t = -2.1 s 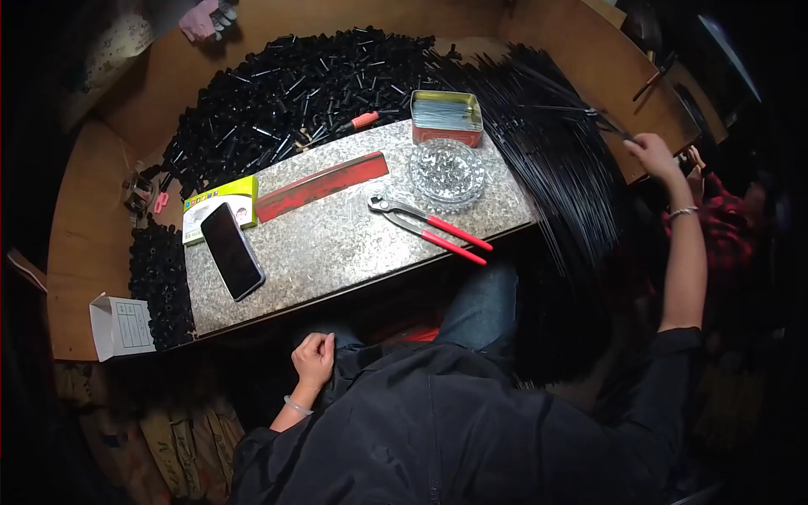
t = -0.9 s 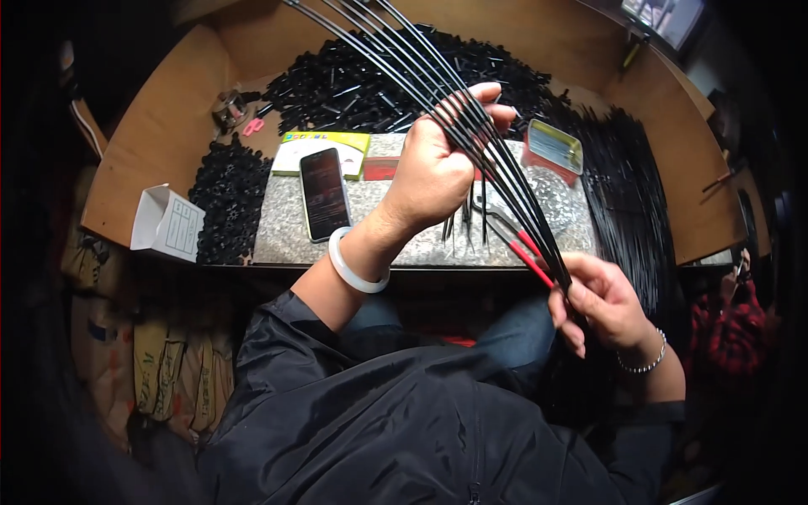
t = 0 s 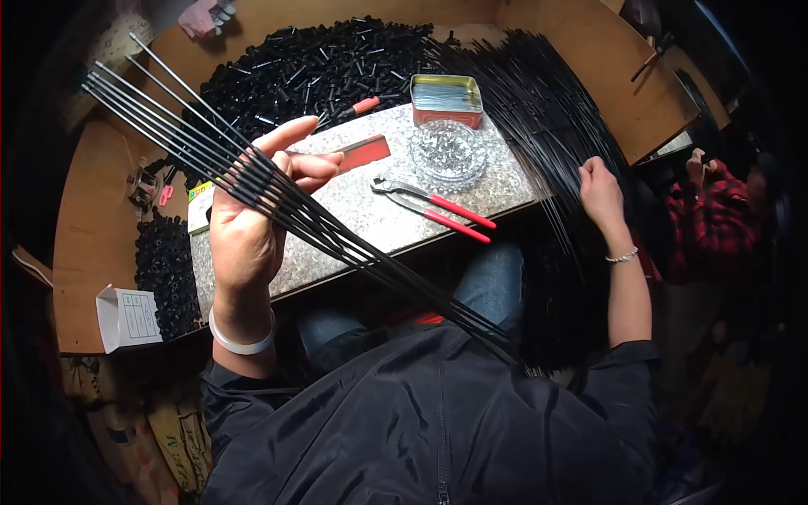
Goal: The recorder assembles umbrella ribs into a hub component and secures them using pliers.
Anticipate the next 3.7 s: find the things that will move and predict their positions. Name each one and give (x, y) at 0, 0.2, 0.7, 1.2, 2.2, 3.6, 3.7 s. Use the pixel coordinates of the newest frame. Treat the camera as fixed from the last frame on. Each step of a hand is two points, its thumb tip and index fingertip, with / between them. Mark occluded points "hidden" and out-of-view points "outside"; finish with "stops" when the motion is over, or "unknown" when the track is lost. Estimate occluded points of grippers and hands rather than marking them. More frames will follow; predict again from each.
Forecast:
bundle of black umbrella ribs: (288, 205) (297, 204) (355, 129) (339, 148) (345, 217) (367, 257) (366, 258)
single black umbrella rib: (549, 120) (580, 116) (478, 84) hidden hidden hidden hidden
left hand: (279, 155)/(305, 123) (279, 141)/(307, 101) (379, 122)/(365, 63) (355, 149)/(371, 119) (378, 255)/(387, 213) (380, 278)/(416, 258) (379, 279)/(415, 258)
right hand: (583, 167)/(588, 168) (633, 171)/(635, 174) (573, 193)/(566, 167) (468, 306)/(439, 229) (407, 275)/(404, 271) (411, 110)/(396, 105) (397, 130)/(375, 129)

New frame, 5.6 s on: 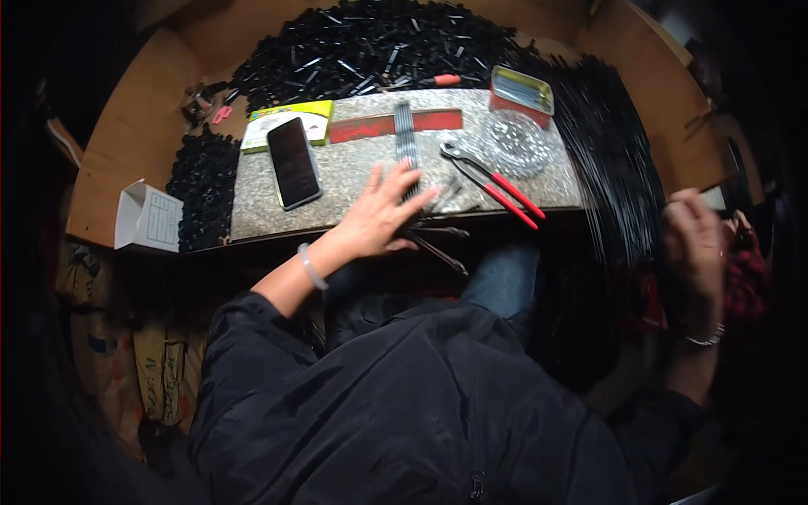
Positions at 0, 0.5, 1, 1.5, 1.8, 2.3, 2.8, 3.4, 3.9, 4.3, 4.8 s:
bundle of black umbrella ribs: (410, 196) (418, 188) (418, 188) (418, 188) (418, 188) (418, 188) (418, 188) (410, 207) (417, 185) (417, 205) (420, 211)
single black umbrella rib: hidden (610, 225) (689, 323) (588, 329) (551, 318) (556, 337) (531, 321) hidden hidden hidden hidden
single black umbrella rib: hidden hidden hidden hidden hidden hidden hidden hidden (624, 135) (624, 81) (480, 92)
left hand: (408, 242)/(436, 188) (559, 271)/(575, 210) (671, 314)/(678, 308) (583, 325)/(579, 330) (544, 289)/(541, 294) (557, 307)/(556, 309) (456, 295)/(459, 287) (352, 254)/(323, 214) (422, 246)/(446, 211) (431, 230)/(465, 214) (430, 232)/(446, 175)
right hand: (673, 203)/(669, 207) (629, 262)/(631, 265) (705, 331)/(699, 338) (589, 339)/(591, 347) (598, 371)/(546, 374) (553, 347)/(542, 342) (531, 342)/(529, 348) (604, 305)/(600, 306) (638, 173)/(641, 177) (675, 109)/(669, 111) (531, 112)/(527, 119)

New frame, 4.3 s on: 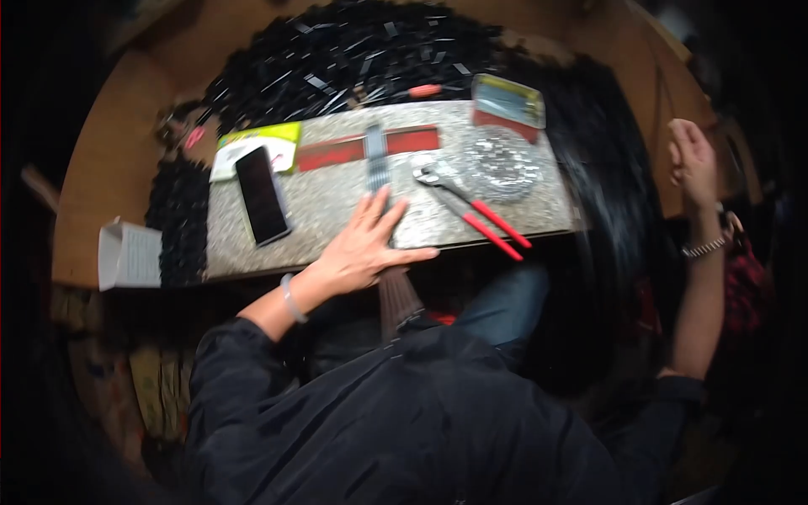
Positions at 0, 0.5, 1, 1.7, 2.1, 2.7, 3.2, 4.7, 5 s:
bundle of black umbrella ribs: (388, 240) (391, 245) (402, 245) (401, 263) (401, 260) (406, 265) (408, 265) (408, 258) (407, 256)
single black umbrella rib: (619, 88) (450, 115) (420, 248) hidden hidden hidden hidden hidden hidden
thin silver wire: hidden hidden hidden (505, 104) (468, 83) (403, 129) (400, 130) (387, 128) (384, 126)
left hand: (404, 264)/(438, 248) (403, 266)/(415, 211) (402, 265)/(431, 230) (399, 266)/(441, 258) stops
right hand: (676, 121)/(668, 123) (510, 139)/(505, 147) (435, 272)/(436, 266) (502, 109)/(508, 106) (479, 80)/(481, 78) (415, 123)/(420, 121) (414, 123)/(417, 120) (401, 124)/(404, 119) (400, 123)/(398, 115)

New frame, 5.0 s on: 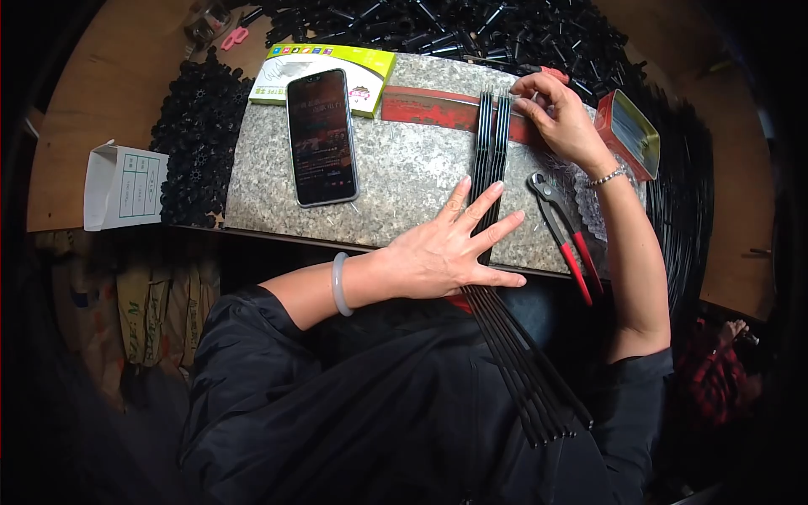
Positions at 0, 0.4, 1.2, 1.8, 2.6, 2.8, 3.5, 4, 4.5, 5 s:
thin silver wire: hidden hidden hidden hidden hidden (590, 91) (506, 97) stops
left hand: (465, 280)/(530, 281) (463, 285)/(531, 281) (464, 276)/(530, 277) (482, 284)/(531, 276) (464, 292)/(530, 273) stops
right hand: (519, 102)/(519, 91) (522, 101)/(518, 92) (523, 101)/(506, 91) (630, 128)/(635, 129) (630, 120)/(634, 121) (608, 90)/(604, 86) (520, 92)/(522, 95) stops

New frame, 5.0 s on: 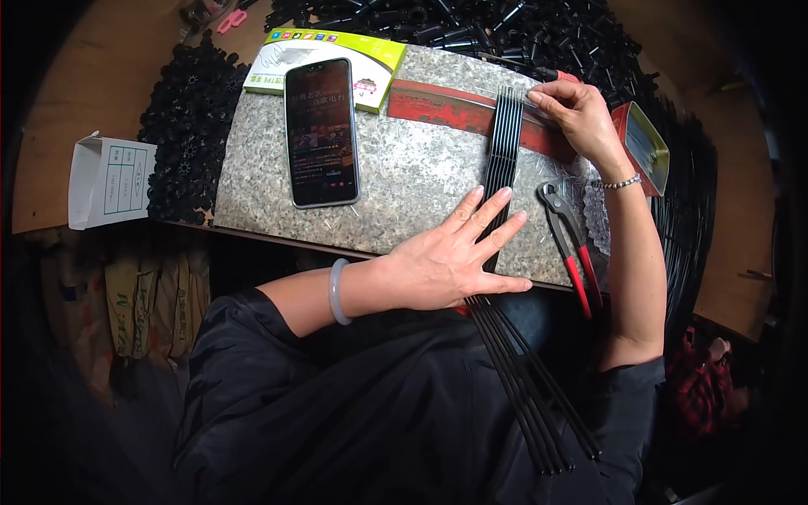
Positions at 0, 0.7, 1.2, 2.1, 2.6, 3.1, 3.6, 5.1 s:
bundle of black umbrella ribs: (486, 268) (487, 269) (487, 269) (486, 267) (483, 241) (498, 286) (534, 345) (516, 309)
thin silver wire: hidden hidden hidden hidden hidden hidden (612, 399) (559, 362)
left hand: (468, 296)/(534, 284) (470, 298)/(536, 283) (468, 299)/(536, 285) (475, 299)/(537, 281) (505, 353)/(566, 319) (581, 405)/(601, 383) (560, 390)/(579, 370) (513, 389)/(576, 333)
right hand: (534, 94)/(533, 94) (529, 94)/(529, 94) (527, 89)/(527, 91) (525, 85)/(527, 91) (656, 156)/(646, 151) (616, 406)/(630, 405) (622, 401)/(636, 413) (545, 443)/(629, 404)

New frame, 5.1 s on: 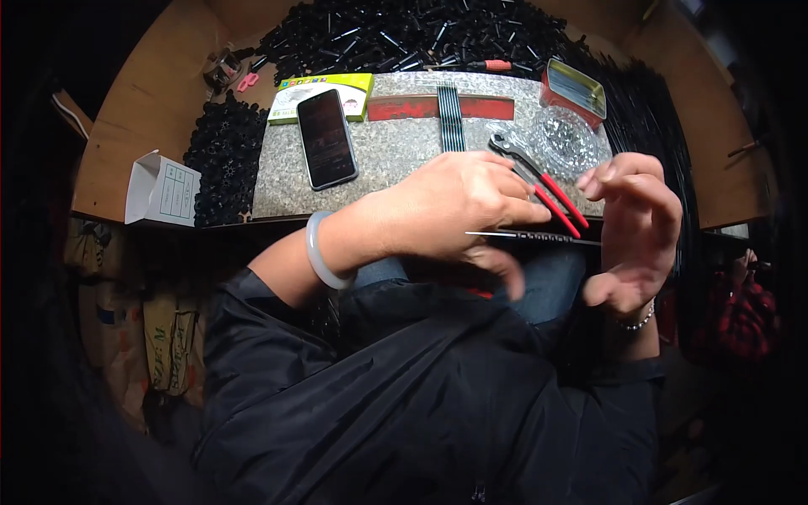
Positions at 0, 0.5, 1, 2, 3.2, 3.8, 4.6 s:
bundle of black umbrella ribs: (473, 196) (559, 248) (405, 185) (510, 262) (500, 304) (475, 353) (474, 358)
thin silver wire: hidden (714, 313) (656, 284) (516, 231) (534, 225) (501, 248) (497, 249)
thin silver wire: (533, 236) hidden hidden (515, 219) (531, 214) (504, 242) (501, 241)
black plastic hub pieces: hidden hidden hidden hidden (436, 14) (428, 227) (435, 222)
left hand: (503, 275)/(536, 207) (495, 231)/(506, 162) (472, 238)/(474, 238) (565, 388)/(602, 305) (457, 19)/(447, 24) (446, 227)/(469, 228) (467, 221)/(484, 218)
right hand: (534, 284)/(565, 183) (623, 257)/(601, 260) (509, 354)/(542, 319) (516, 221)/(479, 241) (529, 224)/(501, 239) (493, 272)/(481, 271) (486, 276)/(470, 271)

